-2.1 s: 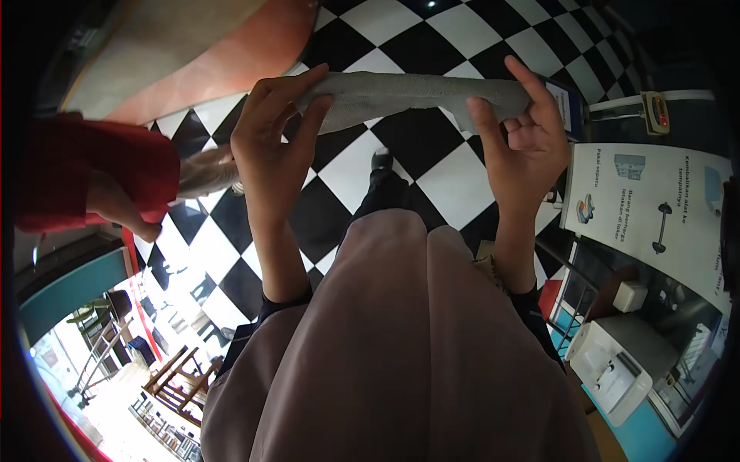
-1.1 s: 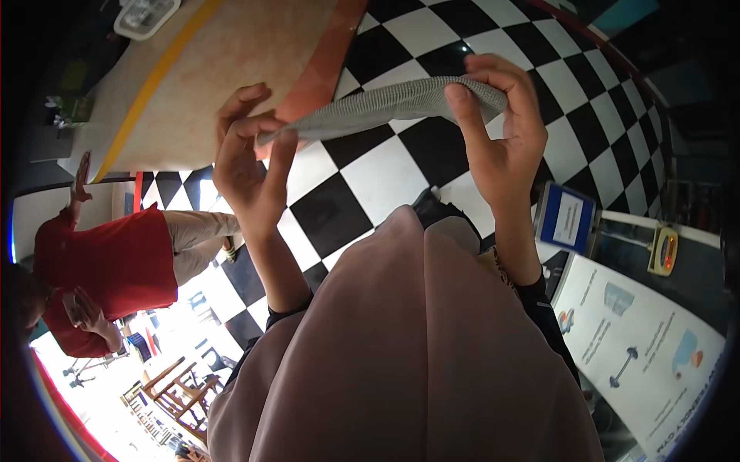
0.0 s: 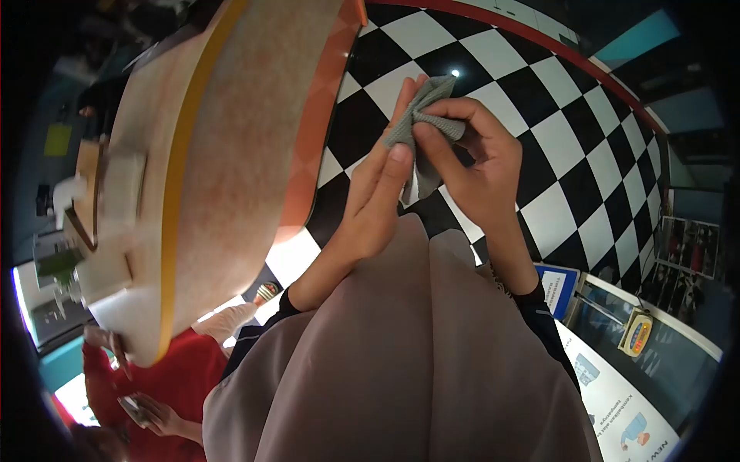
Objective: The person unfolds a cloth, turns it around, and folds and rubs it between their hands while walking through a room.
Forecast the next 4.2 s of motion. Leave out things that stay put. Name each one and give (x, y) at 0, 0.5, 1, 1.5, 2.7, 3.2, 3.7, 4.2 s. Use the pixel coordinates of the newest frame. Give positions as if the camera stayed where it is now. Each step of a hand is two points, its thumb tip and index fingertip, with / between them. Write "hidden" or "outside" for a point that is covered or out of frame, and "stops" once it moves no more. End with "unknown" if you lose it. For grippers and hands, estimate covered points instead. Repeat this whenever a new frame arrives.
gray cloth: (423, 119) outside outside outside outside outside outside outside
left hand: (403, 141)/(408, 88) outside outside outside outside outside outside outside
right hand: (419, 126)/(427, 109) outside outside outside outside outside outside outside

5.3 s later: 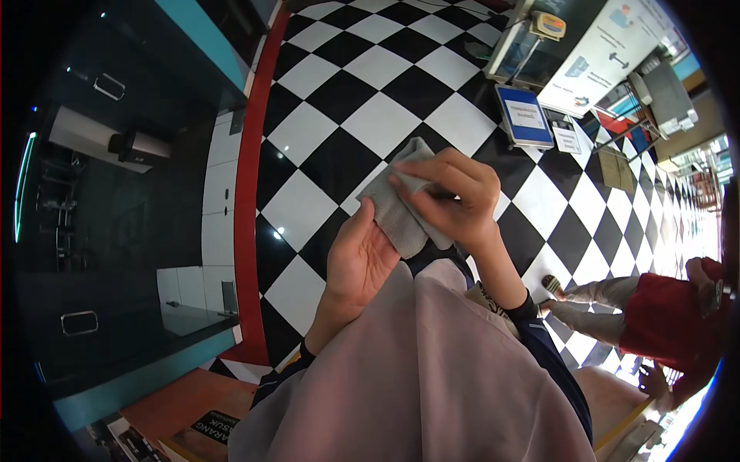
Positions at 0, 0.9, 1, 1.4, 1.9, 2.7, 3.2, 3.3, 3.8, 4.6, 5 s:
gray cloth: (399, 196) (389, 195) (367, 190) (356, 206) (356, 179) (352, 203) (341, 200) (348, 201) (395, 186) (536, 173) (560, 145)
left hand: (357, 196)/(400, 179) (333, 202)/(372, 181) (324, 199)/(362, 176) (317, 208)/(350, 186) (322, 195)/(358, 170) (315, 208)/(351, 184) (307, 210)/(342, 183) (311, 209)/(347, 181) (318, 204)/(358, 179) (510, 207)/(514, 182) (533, 156)/(528, 151)
right hand: (414, 187)/(405, 165) (404, 156)/(407, 139) (386, 176)/(383, 157) (361, 192)/(351, 175) (373, 197)/(362, 182) (365, 199)/(351, 180) (363, 204)/(355, 188) (351, 204)/(337, 189) (452, 124)/(445, 119) (557, 150)/(547, 130) (569, 145)/(558, 115)

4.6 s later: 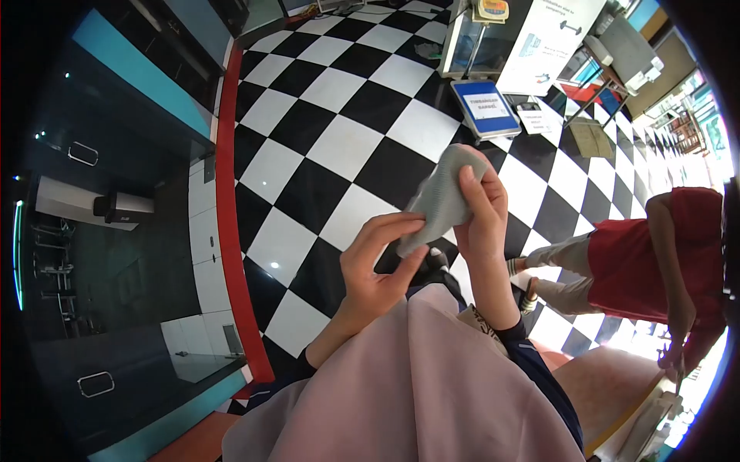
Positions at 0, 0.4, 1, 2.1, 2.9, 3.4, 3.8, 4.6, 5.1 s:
gray cloth: (443, 200) (473, 157) (441, 143) (421, 141) (457, 147) (455, 141) (480, 155) (435, 168) (432, 163)
left hand: (420, 243)/(415, 218) (438, 181)/(435, 174) (359, 143)/(402, 125) (368, 160)/(339, 123) (382, 135)/(296, 94) (447, 158)/(381, 118) (460, 175)/(452, 128) (386, 160)/(434, 143) (386, 147)/(442, 142)
right hand: (462, 168)/(453, 145) (480, 156)/(469, 121) (492, 126)/(477, 90) (483, 128)/(506, 106) (520, 151)/(561, 131) (464, 181)/(493, 133) (495, 151)/(524, 120) (461, 177)/(479, 116) (444, 218)/(439, 181)

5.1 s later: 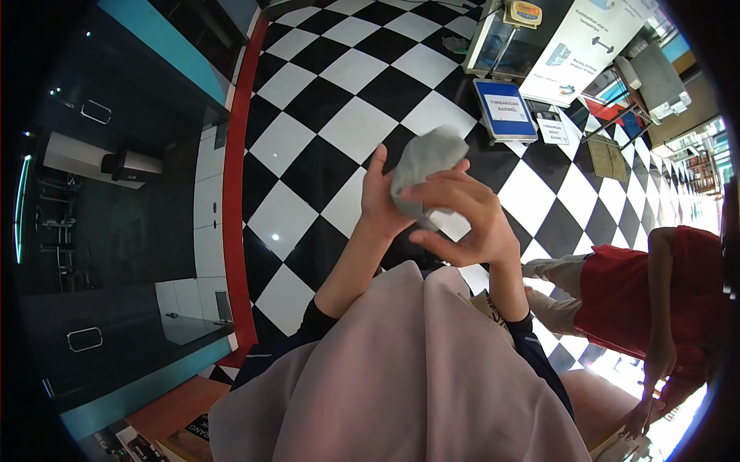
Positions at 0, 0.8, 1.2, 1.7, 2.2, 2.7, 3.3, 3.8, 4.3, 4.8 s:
gray cloth: (424, 165) (469, 143) (367, 137) (490, 154) (431, 145) (397, 193) (463, 157) (367, 172) (499, 162) (390, 186)
left hand: (382, 142)/(441, 144) (354, 140)/(398, 124) (314, 108)/(370, 85) (370, 148)/(414, 141) (445, 148)/(440, 93) (357, 158)/(400, 149) (414, 162)/(404, 112) (341, 130)/(386, 111) (376, 156)/(392, 134) (377, 135)/(404, 84)
right hand: (425, 225)/(424, 187) (458, 147)/(455, 95) (511, 131)/(478, 95) (538, 156)/(496, 92) (484, 138)/(424, 124) (412, 197)/(425, 124) (503, 137)/(451, 112) (518, 150)/(475, 107) (499, 159)/(484, 109) (496, 147)/(439, 129)

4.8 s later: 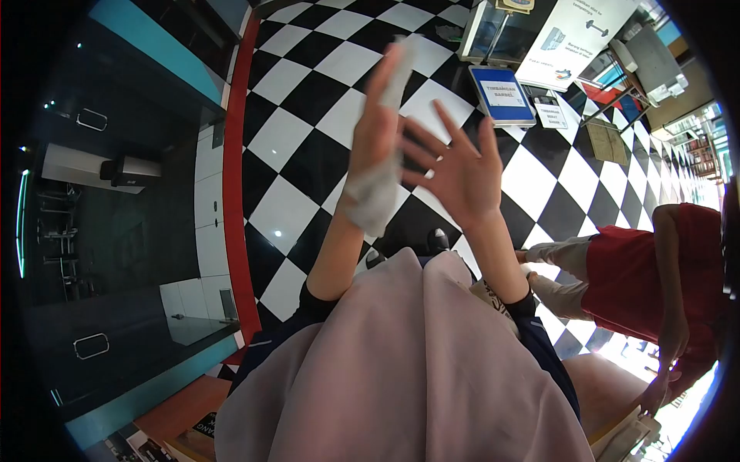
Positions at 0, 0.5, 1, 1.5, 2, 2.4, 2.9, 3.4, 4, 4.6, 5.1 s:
gray cloth: (385, 156) (426, 136) (415, 148) (415, 132) (459, 170) (407, 174) (414, 158) (405, 159) (463, 169) (379, 149) (479, 167)
left hand: (369, 102)/(395, 57) (389, 143)/(432, 137) (438, 125)/(420, 63) (395, 137)/(435, 133) (458, 143)/(443, 87) (382, 132)/(425, 135) (460, 125)/(435, 63) (381, 137)/(436, 132) (460, 150)/(437, 81) (364, 119)/(413, 102) (421, 155)/(408, 103)
right hand: (492, 117)/(433, 104) (409, 181)/(412, 105) (488, 114)/(420, 109) (455, 167)/(420, 108) (477, 115)/(428, 101) (412, 153)/(412, 104) (456, 115)/(395, 124) (438, 170)/(414, 114) (491, 129)/(439, 121) (472, 139)/(448, 106) (519, 132)/(465, 102)

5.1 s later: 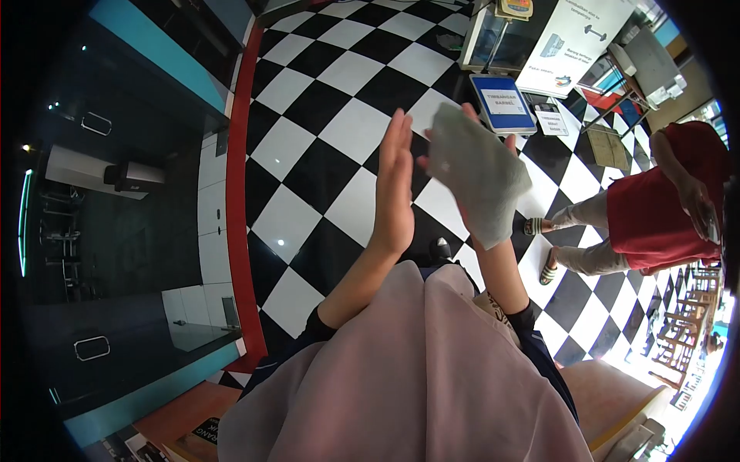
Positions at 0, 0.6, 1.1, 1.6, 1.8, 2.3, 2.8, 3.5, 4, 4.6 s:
gray cloth: (478, 171) (380, 146) (488, 145) (388, 141) (444, 135) (415, 178) (418, 138) (324, 187) (452, 160) (336, 169)
left hand: (420, 159)/(408, 109) (345, 143)/(388, 108) (450, 163)/(449, 115) (356, 126)/(407, 105) (458, 176)/(448, 105) (387, 143)/(431, 140) (407, 165)/(407, 100) (282, 162)/(323, 130) (391, 194)/(390, 123) (295, 151)/(342, 114)
right hand: (516, 135)/(463, 108) (471, 137)/(450, 112) (503, 155)/(473, 105) (461, 145)/(447, 95) (464, 124)/(407, 126) (417, 163)/(424, 108) (428, 125)/(366, 140) (371, 151)/(362, 106) (445, 134)/(421, 102) (419, 127)/(400, 108)

